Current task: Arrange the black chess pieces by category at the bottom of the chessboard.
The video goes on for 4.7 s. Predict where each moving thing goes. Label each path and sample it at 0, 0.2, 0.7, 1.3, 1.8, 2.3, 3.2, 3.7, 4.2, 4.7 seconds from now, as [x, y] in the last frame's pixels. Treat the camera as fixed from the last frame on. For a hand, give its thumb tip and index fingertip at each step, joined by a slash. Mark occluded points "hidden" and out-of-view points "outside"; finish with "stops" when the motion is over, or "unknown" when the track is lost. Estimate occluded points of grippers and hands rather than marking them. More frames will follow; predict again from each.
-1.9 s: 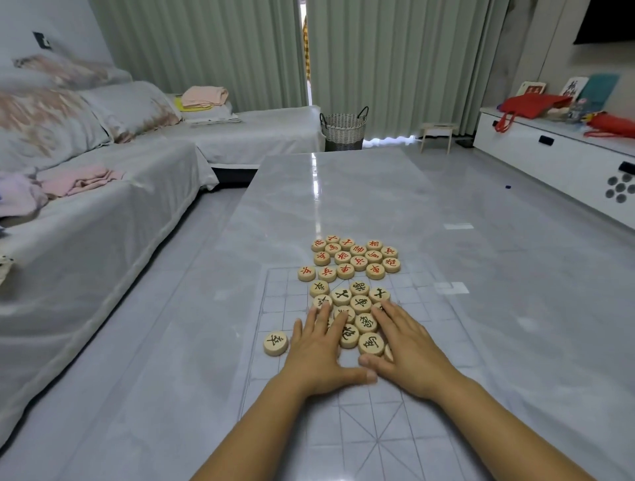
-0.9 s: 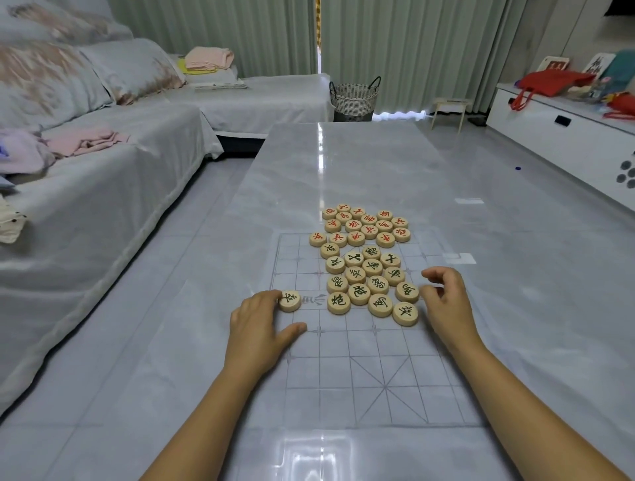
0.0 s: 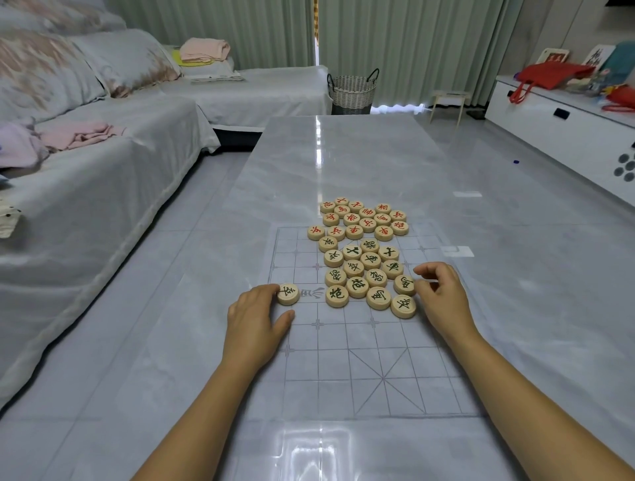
black soldier chess piece: [288, 294] [288, 294] [288, 294] [288, 294] [288, 294] [292, 295] [316, 334] [311, 330] stops
black general chess piece: [370, 245] [370, 245] [367, 246] [370, 235] [383, 406] stops
black advisor chess piece: [389, 253] [389, 253] [389, 253] [389, 253] [389, 253] [389, 253] [388, 253] [409, 258] [427, 271] [437, 350]
left hand: [290, 305]/[280, 282] [290, 305]/[279, 282] [290, 300]/[276, 281] [286, 300]/[279, 282] [286, 304]/[281, 285] [301, 297]/[284, 279] [326, 340]/[311, 315] [321, 333]/[307, 319] [322, 328]/[307, 311] [344, 250]/[359, 239]
right hand: [418, 278]/[414, 267] [417, 272]/[412, 263] [361, 240]/[375, 248] [369, 231]/[372, 233] [378, 393]/[365, 376] [385, 425]/[371, 371] [383, 247]/[386, 238] [422, 259]/[425, 252] [420, 269]/[416, 261] [422, 364]/[427, 326]

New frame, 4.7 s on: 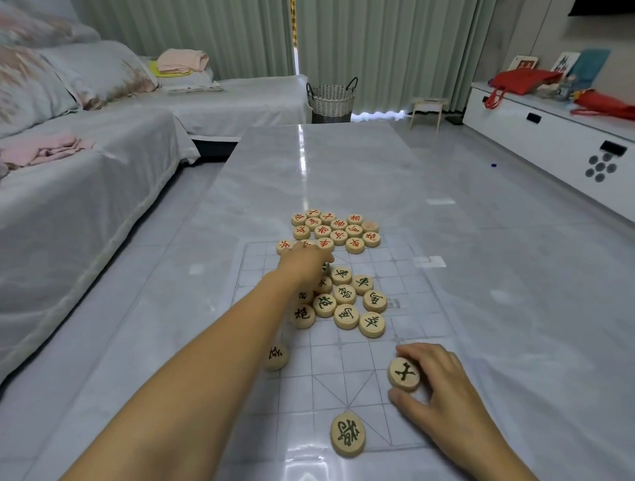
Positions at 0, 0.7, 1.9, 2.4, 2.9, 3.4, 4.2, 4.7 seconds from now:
black advisor chess piece: [322, 268] [289, 423] hidden [308, 440] [311, 444] stops
black advisor chess piece: [404, 373] [405, 391] [395, 432] [394, 434] stops
left hand: [312, 266]/[329, 253] [300, 449]/[300, 393] [369, 465]/[360, 418] [314, 467]/[300, 389] [314, 469]/[310, 409] [305, 473]/[296, 414] [300, 462]/[295, 412] [297, 457]/[291, 422]
right hand: [388, 390]/[392, 348] [390, 397]/[386, 362] [384, 447]/[386, 406] [381, 451]/[383, 394] [382, 449]/[380, 401] [382, 442]/[388, 402] [393, 365]/[386, 352] [342, 290]/[349, 280]

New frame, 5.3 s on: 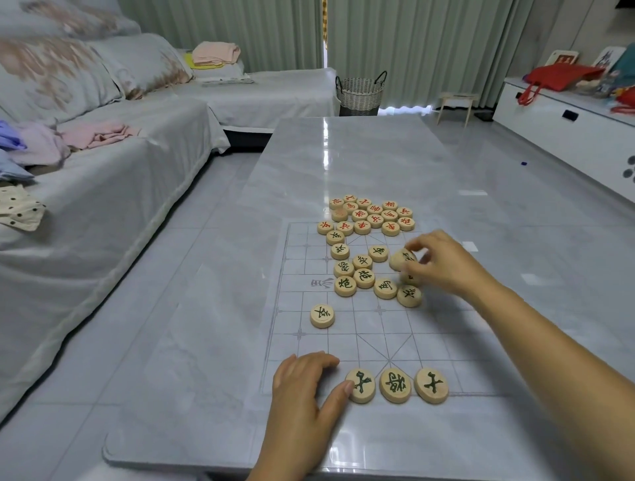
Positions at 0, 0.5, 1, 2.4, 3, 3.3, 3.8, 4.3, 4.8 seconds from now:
black elephant chess piece: [343, 269] [343, 269] [343, 269] [343, 267] [317, 384] [320, 383] [324, 385] stops
black elephant chess piece: [403, 260] [464, 366] [470, 386] stops
left hand: [351, 385]/[345, 366] [352, 389]/[345, 365] [357, 391]/[346, 367] [346, 269]/[349, 255] [320, 409]/[326, 375] [333, 410]/[327, 363] [329, 402]/[340, 361] [331, 410]/[334, 354] [338, 418]/[334, 356]
right hand: [395, 261]/[400, 250] [453, 381]/[450, 345] [464, 402]/[447, 371] [469, 413]/[459, 356] [464, 416]/[452, 369] [470, 414]/[453, 368] [471, 414]/[454, 372] [474, 414]/[454, 375] [472, 414]/[458, 362]

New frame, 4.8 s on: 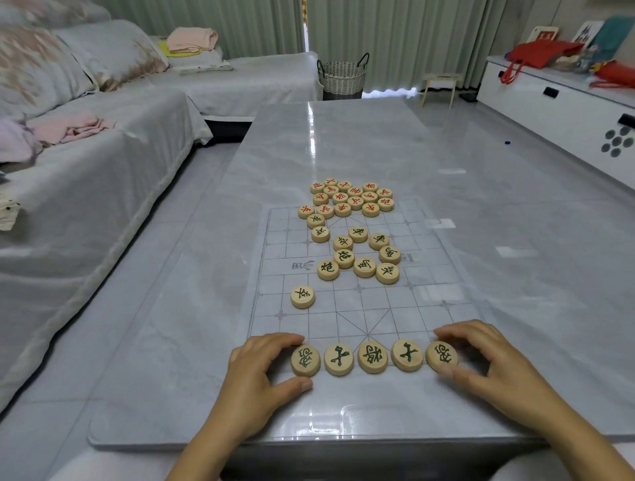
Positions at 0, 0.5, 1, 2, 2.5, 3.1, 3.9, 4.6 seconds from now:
black soldier chess piece: [303, 297] [303, 297] [303, 297] [297, 289] [295, 276] stops
black horse chess piece: [365, 267] [365, 267] [365, 267] [365, 267] [365, 267] [361, 258] [263, 369] [276, 361]
black horse chess piece: [390, 255] [389, 254] [412, 255] [455, 304] [454, 304] [455, 302] [484, 355] [479, 357]
left hand: [316, 389]/[312, 332] [320, 391]/[312, 333] [311, 382]/[306, 326] [306, 293]/[295, 272] [290, 280]/[281, 255] [368, 253]/[366, 239] [273, 389]/[260, 347] [284, 378]/[270, 345]
right hand: [441, 377]/[431, 331] [391, 252]/[404, 251] [402, 250]/[422, 253] [444, 312]/[454, 295] [442, 316]/[451, 292] [444, 313]/[451, 292] [466, 368]/[473, 337] [472, 383]/[473, 345]

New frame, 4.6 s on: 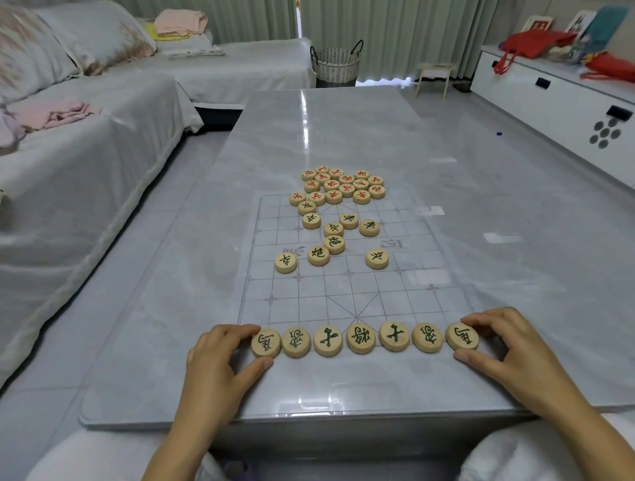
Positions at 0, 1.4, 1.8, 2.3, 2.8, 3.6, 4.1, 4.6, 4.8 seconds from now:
left hand: [274, 359]/[260, 328] [275, 356]/[259, 321] [269, 358]/[262, 325] [274, 357]/[262, 324] [272, 356]/[261, 326] [268, 358]/[260, 327] [242, 313]/[236, 290] [254, 266]/[253, 267] [253, 269]/[253, 266]
right hand: [455, 361]/[457, 325] [449, 353]/[453, 319] [452, 344]/[453, 319] [452, 353]/[457, 324] [450, 344]/[453, 315] [455, 346]/[453, 314] [467, 318]/[463, 300] [379, 249]/[381, 235] [369, 265]/[366, 239]

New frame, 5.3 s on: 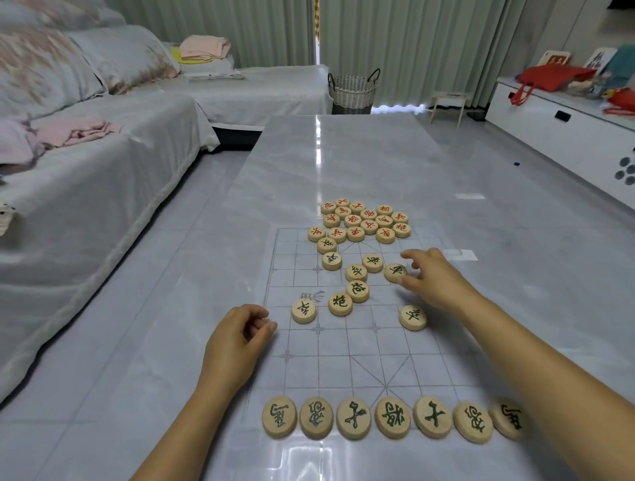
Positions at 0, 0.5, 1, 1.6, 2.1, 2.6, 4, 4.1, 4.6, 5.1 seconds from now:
black chariot chess piece: [372, 262] [372, 262] [372, 262] [341, 258] [225, 409] [229, 411] [238, 426] stops
black chariot chess piece: [395, 272] [499, 328] [516, 351] [514, 351] [555, 414] [554, 422] [552, 424] [552, 423] [555, 427] [557, 429]
left hand: [272, 321]/[270, 314] [303, 298]/[296, 285] [326, 245]/[335, 228] [347, 265]/[350, 233] [233, 443]/[235, 377] [243, 425]/[234, 386] [243, 448]/[251, 395] [243, 449]/[252, 395] [242, 448]/[250, 397] [244, 448]/[232, 380]
right hand: [395, 273]/[399, 249] [481, 331]/[489, 320] [504, 358]/[498, 333] [499, 356]/[508, 341] [552, 420]/[548, 383] [537, 442]/[542, 405] [545, 444]/[545, 408] [547, 445]/[542, 405] [545, 446]/[546, 407] [375, 333]/[374, 298]

